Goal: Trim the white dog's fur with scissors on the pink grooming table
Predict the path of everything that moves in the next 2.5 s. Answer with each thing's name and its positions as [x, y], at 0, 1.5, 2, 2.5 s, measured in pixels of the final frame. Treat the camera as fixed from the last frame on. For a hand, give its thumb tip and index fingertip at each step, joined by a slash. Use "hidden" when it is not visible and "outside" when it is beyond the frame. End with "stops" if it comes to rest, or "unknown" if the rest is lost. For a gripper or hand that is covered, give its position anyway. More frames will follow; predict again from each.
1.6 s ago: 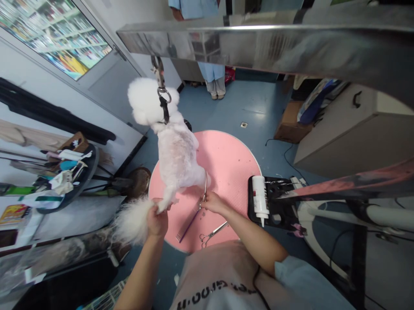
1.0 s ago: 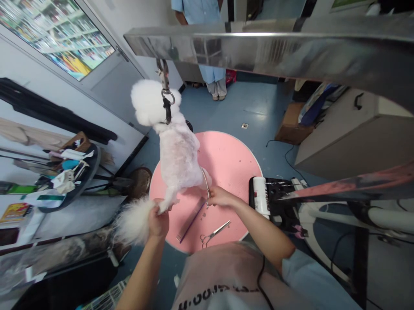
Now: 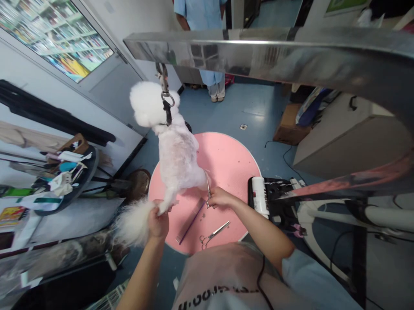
curved silver grooming scissors: [209, 189] [211, 198] [211, 200] [217, 218]
left hand: [158, 206]/[162, 206] [157, 208]/[159, 207] [159, 207]/[160, 205] [191, 226]/[188, 224]
right hand: [208, 204]/[208, 202] [205, 207]/[208, 205] [206, 208]/[206, 206] [206, 217]/[208, 223]

